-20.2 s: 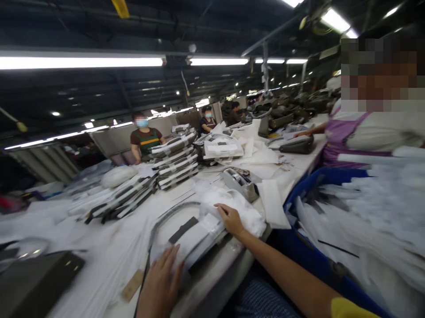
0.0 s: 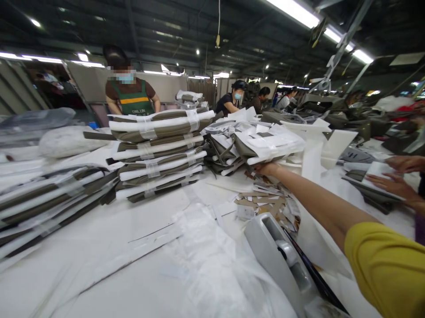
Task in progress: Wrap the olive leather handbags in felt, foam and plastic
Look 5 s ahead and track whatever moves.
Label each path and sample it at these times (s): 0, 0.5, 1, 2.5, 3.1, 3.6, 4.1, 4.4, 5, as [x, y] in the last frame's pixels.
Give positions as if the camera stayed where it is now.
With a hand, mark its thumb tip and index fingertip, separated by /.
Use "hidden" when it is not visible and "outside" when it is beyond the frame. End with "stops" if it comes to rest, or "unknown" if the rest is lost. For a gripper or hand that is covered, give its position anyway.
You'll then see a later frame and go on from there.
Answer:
right hand: [251, 171]/[252, 168] [250, 189]/[246, 182] unknown

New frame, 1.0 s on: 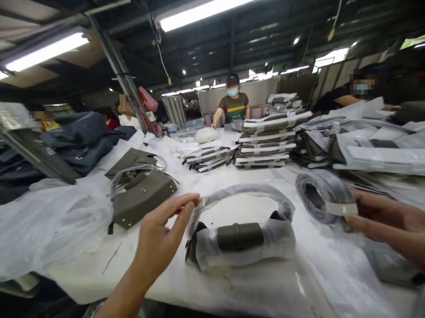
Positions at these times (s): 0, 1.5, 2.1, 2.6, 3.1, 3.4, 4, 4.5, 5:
olive handbag with plastic-covered handle and tag: [239, 238] [211, 253] [213, 247] [221, 230] [237, 215] [239, 209] [226, 236] [223, 258] [219, 266]
small brown and white paper strip: hidden hidden hidden hidden hidden [307, 167] [266, 197] [234, 198] [224, 197]
left hand: [197, 208]/[201, 200] [228, 185]/[228, 188] [220, 183]/[220, 179] [218, 180]/[222, 183] [234, 197]/[234, 197] [235, 194]/[236, 194] [228, 189]/[230, 193] [233, 199]/[235, 200] [224, 197]/[231, 201]
right hand: [342, 217]/[331, 203] [222, 203]/[223, 192] [216, 192]/[216, 184] [269, 190]/[266, 190] unknown

